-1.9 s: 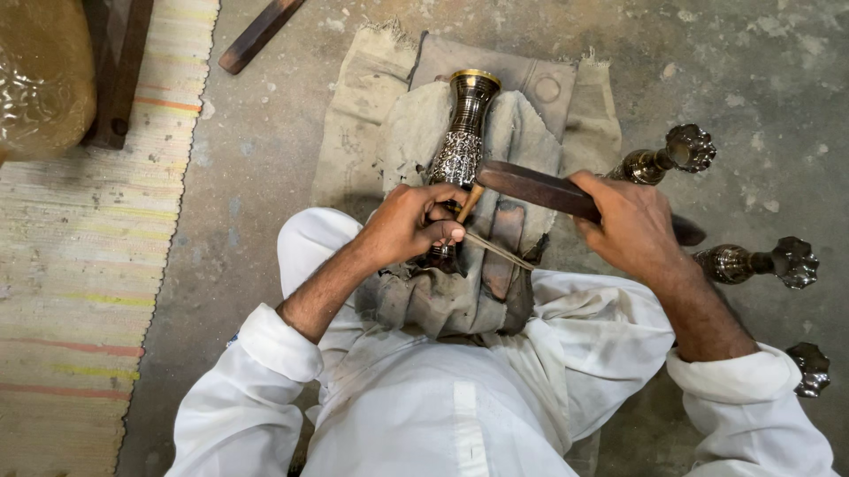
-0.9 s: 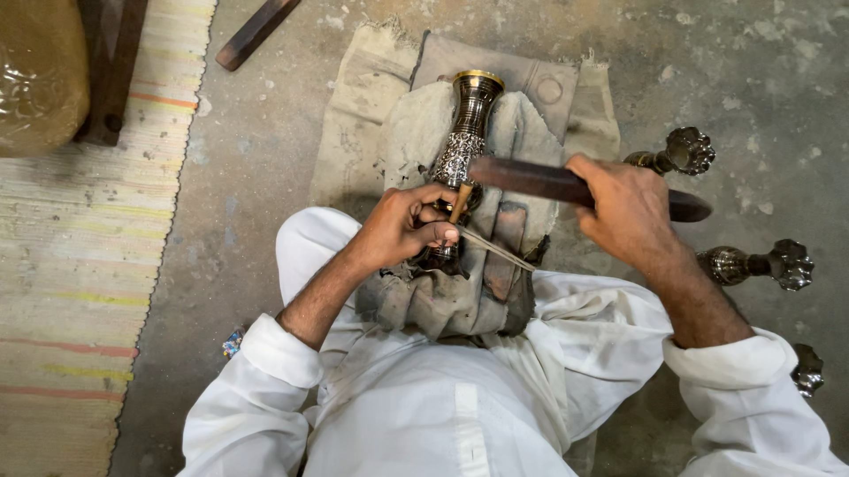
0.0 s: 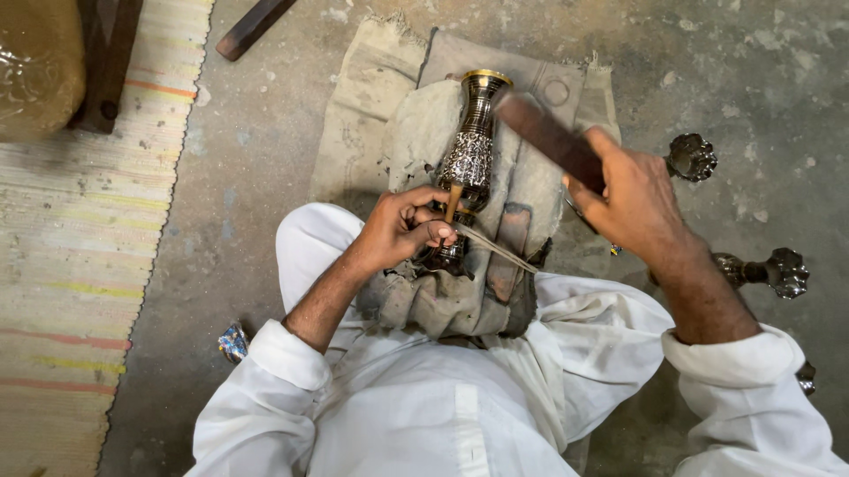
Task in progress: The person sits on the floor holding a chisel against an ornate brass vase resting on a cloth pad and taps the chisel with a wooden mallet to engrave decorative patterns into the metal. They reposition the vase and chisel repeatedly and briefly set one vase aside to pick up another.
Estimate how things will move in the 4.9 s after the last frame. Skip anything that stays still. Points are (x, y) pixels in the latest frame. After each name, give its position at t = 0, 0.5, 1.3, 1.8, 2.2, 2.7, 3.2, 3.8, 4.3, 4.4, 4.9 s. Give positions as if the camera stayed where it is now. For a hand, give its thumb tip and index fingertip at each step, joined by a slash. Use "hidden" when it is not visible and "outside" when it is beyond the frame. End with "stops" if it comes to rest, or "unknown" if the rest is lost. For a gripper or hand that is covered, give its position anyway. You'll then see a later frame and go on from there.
dark wooden mallet stick: (577, 159) (551, 199) (504, 249) (566, 221) (576, 211) (601, 195) (588, 218) (605, 199) (602, 202) (597, 216) (581, 211)
small wooden-handled chisel: (451, 208) (461, 203) (445, 186) (481, 209) (480, 210) (482, 209) (483, 211) (484, 212) (482, 211) (480, 210) (465, 208)
left hand: (445, 227)/(455, 199) (454, 224)/(458, 197) (452, 203)/(451, 178) (478, 229)/(484, 194) (479, 229)/(483, 195) (478, 230)/(483, 199) (477, 232)/(484, 200) (477, 233)/(485, 201) (479, 231)/(486, 198) (476, 229)/(483, 196) (461, 228)/(465, 193)
right hand: (573, 190)/(578, 160) (530, 232)/(538, 207) (477, 282)/(492, 266) (549, 247)/(558, 225) (575, 231)/(579, 199) (587, 222)/(603, 200) (587, 231)/(599, 204) (591, 236)/(600, 209) (597, 221)/(609, 195) (594, 224)/(601, 196) (577, 234)/(594, 217)

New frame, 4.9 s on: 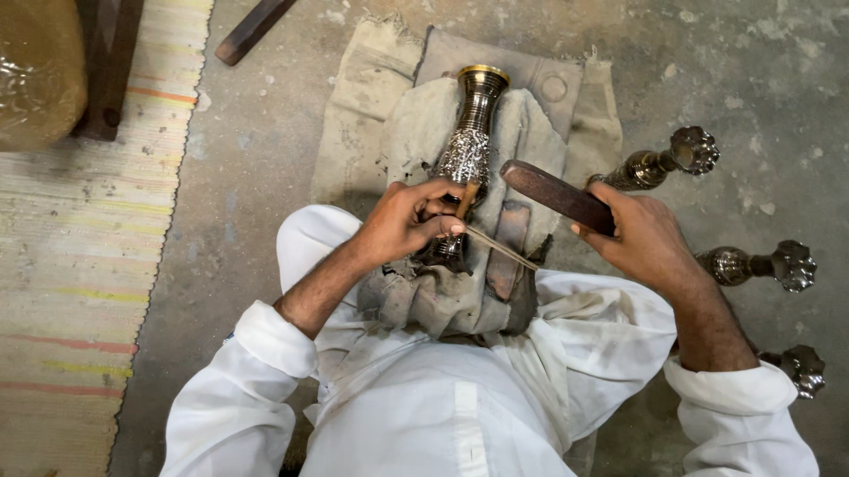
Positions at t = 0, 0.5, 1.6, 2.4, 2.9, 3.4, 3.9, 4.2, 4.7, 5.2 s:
dark wooden mallet stick: (581, 207) (598, 196) (607, 186) (613, 190) (619, 187) (581, 203) (594, 199) (575, 172) (588, 155) (581, 160)
right hand: (578, 230)/(594, 212) (585, 205)/(586, 179) (584, 194)/(593, 168) (595, 205)/(594, 178) (604, 198)/(599, 166) (577, 230)/(594, 209) (577, 210)/(583, 184) (577, 202)/(585, 174) (578, 195)/(592, 172) (577, 191)/(591, 164)

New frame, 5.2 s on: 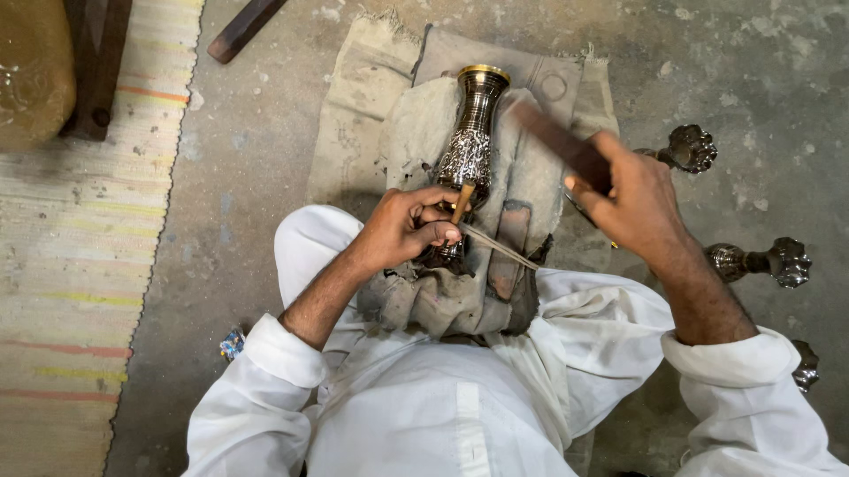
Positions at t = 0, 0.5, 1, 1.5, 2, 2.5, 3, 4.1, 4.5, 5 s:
dark wooden mallet stick: (581, 159) (582, 160) (479, 237) (497, 235) (451, 287) (557, 247) (572, 236) (601, 218) (603, 224) (604, 236)
small wooden-handled chisel: (460, 207) (450, 206) (411, 197) (416, 190) (418, 198) (476, 190) (498, 201) stops
left hand: (458, 233)/(465, 199) (449, 227)/(455, 200) (426, 213)/(419, 193) (428, 208)/(421, 184) (426, 220)/(421, 199) (474, 210)/(484, 175) (492, 220)/(501, 190) (487, 218)/(499, 191) (485, 217)/(501, 190) (486, 214)/(493, 191)
right hand: (577, 190)/(591, 164) (574, 177)/(584, 151) (466, 280)/(489, 241) (463, 276)/(484, 240) (456, 296)/(440, 261) (523, 257)/(534, 243) (551, 255)/(570, 246) (586, 237)/(607, 213) (587, 242)/(612, 222) (599, 248)/(608, 215)

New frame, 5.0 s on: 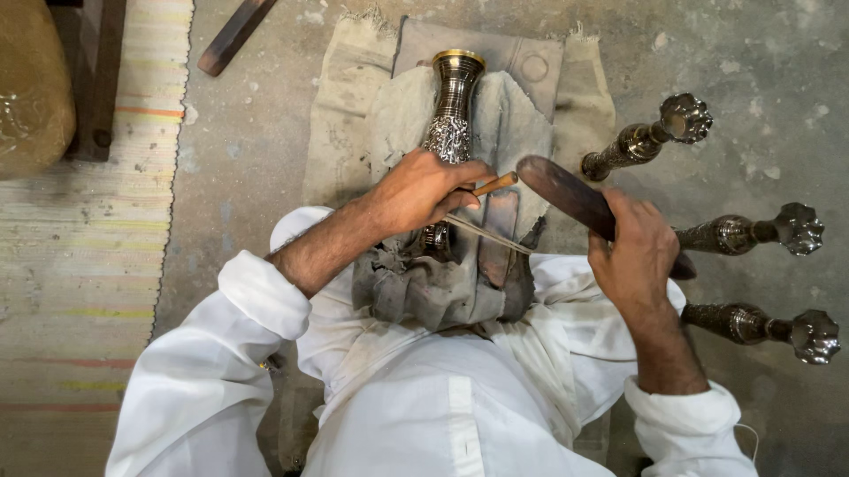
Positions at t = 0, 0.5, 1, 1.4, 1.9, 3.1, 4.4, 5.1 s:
dark wooden mallet stick: (600, 215) (591, 198) (600, 199) (599, 199) (600, 198) (593, 148) (610, 130) (462, 235)
small wooden-handled chisel: (486, 188) (474, 185) (476, 186) (476, 187) (473, 185) (455, 182) (452, 180) (411, 200)
left hand: (475, 202)/(481, 178) (470, 205)/(475, 173) (471, 203)/(479, 175) (471, 205)/(479, 175) (468, 203)/(478, 173) (443, 197)/(455, 167) (444, 193)/(452, 161) (412, 222)/(411, 192)
right hand: (595, 228)/(602, 193) (591, 210)/(596, 177) (592, 202)/(605, 170) (594, 204)/(611, 171) (602, 210)/(610, 174) (589, 167)/(584, 135) (599, 147)/(601, 118) (460, 262)/(478, 241)

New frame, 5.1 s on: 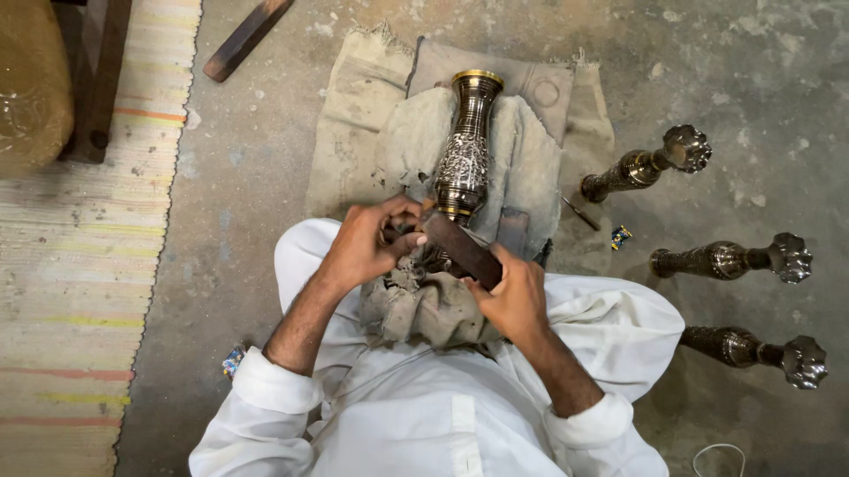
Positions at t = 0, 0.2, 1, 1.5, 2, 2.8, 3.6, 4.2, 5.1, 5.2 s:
dark wooden mallet stick: (468, 253) (477, 248) (587, 219) (604, 214) (599, 208) (622, 221) (625, 188) (628, 179) (631, 168) (648, 171)
small wooden-handled chisel: (421, 217) (422, 214) (481, 202) (485, 201) (483, 202) (481, 201) (452, 198) (451, 197) (451, 198) (440, 189)
left hand: (420, 239)/(420, 209) (424, 233)/(422, 205) (480, 218)/(485, 186) (482, 219)/(486, 189) (478, 220)/(487, 191) (474, 218)/(487, 187) (453, 212)/(457, 180) (451, 210)/(458, 179) (454, 208)/(457, 179) (449, 204)/(448, 174)
right hand: (465, 280)/(484, 260) (463, 286)/(484, 262) (591, 229)/(609, 199) (597, 222)/(610, 187) (599, 222)/(614, 189) (612, 224)/(618, 194) (599, 196)/(598, 168) (601, 191)/(594, 160) (609, 169)/(609, 147) (615, 186)/(608, 160)

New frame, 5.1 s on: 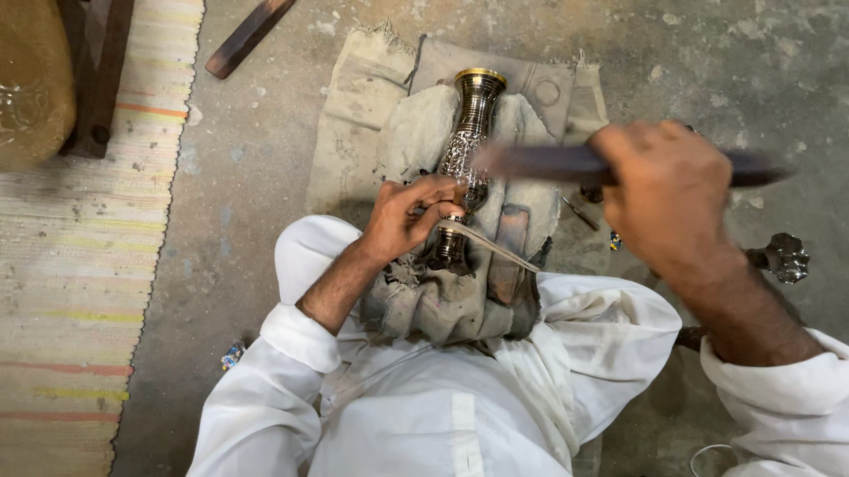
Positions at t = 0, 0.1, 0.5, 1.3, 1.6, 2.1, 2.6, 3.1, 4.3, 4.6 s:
dark wooden mallet stick: (630, 166) (647, 169) (575, 200) (601, 197) (592, 165) (605, 200) (605, 200) (598, 167) (473, 241) (545, 248)
small wooden-handled chisel: (451, 195) (440, 186) (473, 203) (475, 208) (476, 208) (476, 210) (470, 210) (477, 207) (403, 190) (441, 183)
left hand: (454, 205)/(457, 175) (450, 200)/(449, 171) (469, 229)/(475, 201) (473, 229)/(475, 197) (470, 230)/(475, 200) (468, 232)/(474, 201) (467, 227)/(471, 198) (471, 228)/(475, 197) (413, 206)/(408, 183) (443, 204)/(446, 170)
right hand: (609, 166)/(609, 144) (614, 183)/(608, 157) (572, 225)/(588, 207) (587, 209)/(595, 185) (582, 206)/(595, 183) (593, 209)/(593, 184) (596, 211)/(598, 187) (596, 208)/(599, 183) (460, 276)/(478, 264) (509, 258)/(521, 253)

